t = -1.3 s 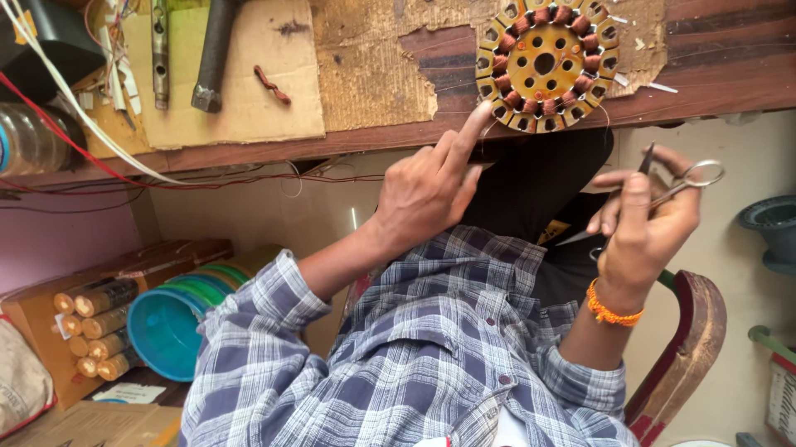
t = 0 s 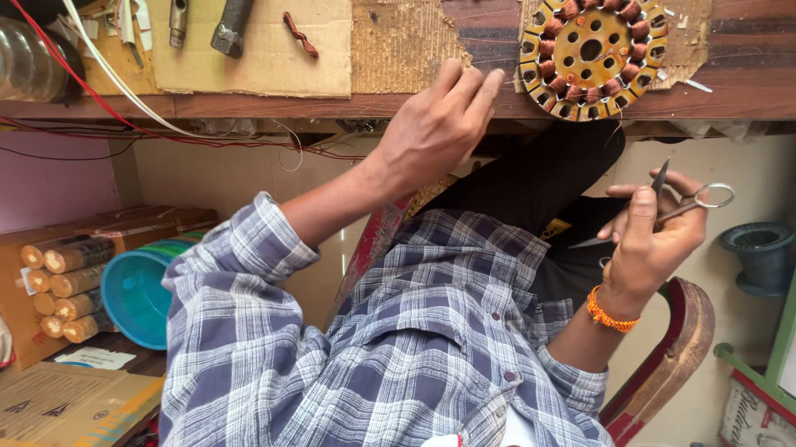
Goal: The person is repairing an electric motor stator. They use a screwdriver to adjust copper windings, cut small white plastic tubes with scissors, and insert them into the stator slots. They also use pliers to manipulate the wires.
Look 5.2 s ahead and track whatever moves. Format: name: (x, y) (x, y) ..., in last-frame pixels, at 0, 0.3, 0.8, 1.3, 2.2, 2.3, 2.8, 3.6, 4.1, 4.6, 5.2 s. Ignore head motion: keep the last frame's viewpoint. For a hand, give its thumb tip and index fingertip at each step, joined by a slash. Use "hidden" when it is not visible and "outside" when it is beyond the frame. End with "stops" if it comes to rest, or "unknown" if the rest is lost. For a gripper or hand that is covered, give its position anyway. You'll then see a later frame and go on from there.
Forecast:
metal scissors: (653, 221) (607, 233) (560, 180) (555, 139) (532, 140) (527, 144) (706, 176) (602, 197) (583, 150) (576, 198) (665, 227)
thin copper wire lead: hidden hidden (521, 121) (517, 123) (528, 119) (526, 118) (535, 124) (550, 133) (541, 143) (545, 142) (531, 114)
left hand: (483, 108)/(492, 65) (478, 81)/(476, 80) (505, 132)/(513, 148) (501, 130)/(508, 145) (504, 140)/(512, 152) (503, 140)/(510, 152) (524, 216)/(530, 216) (533, 148)/(545, 152) (522, 165)/(524, 172) (526, 181)/(535, 176) (509, 142)/(515, 114)
right hand: (645, 186)/(658, 181) (601, 209)/(617, 192) (558, 188)/(563, 170) (549, 149)/(551, 137) (529, 140)/(533, 132) (530, 146)/(532, 138) (629, 146)/(677, 116) (557, 173)/(598, 154) (575, 154)/(578, 142) (569, 182)/(572, 174) (657, 202)/(665, 203)

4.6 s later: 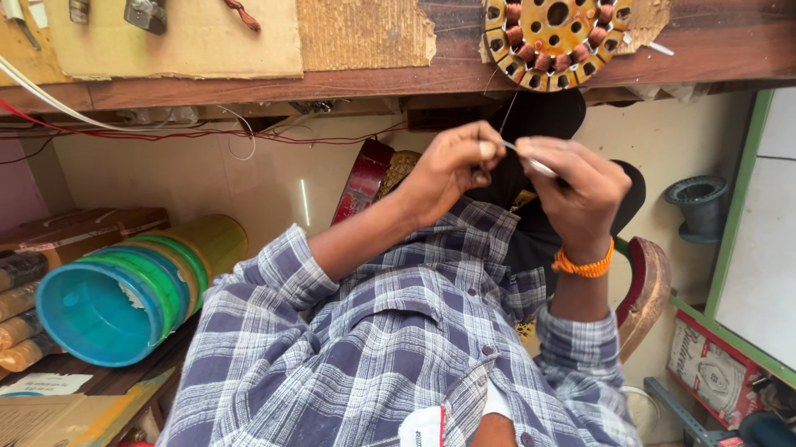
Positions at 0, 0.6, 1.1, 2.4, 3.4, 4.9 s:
metal scissors: (542, 168) (622, 188) (549, 136) (514, 128) outside outside
thin copper wire lead: (509, 112) (494, 84) (501, 92) (496, 88) hidden hidden
left hand: (492, 153)/(501, 147) (473, 114)/(478, 84) (481, 110)/(492, 120) (479, 114)/(490, 128) (458, 309)/(464, 320) unknown
right hand: (534, 152)/(538, 143) (617, 165)/(624, 165) (542, 131)/(543, 121) (511, 122)/(508, 105) outside (681, 278)/(680, 264)

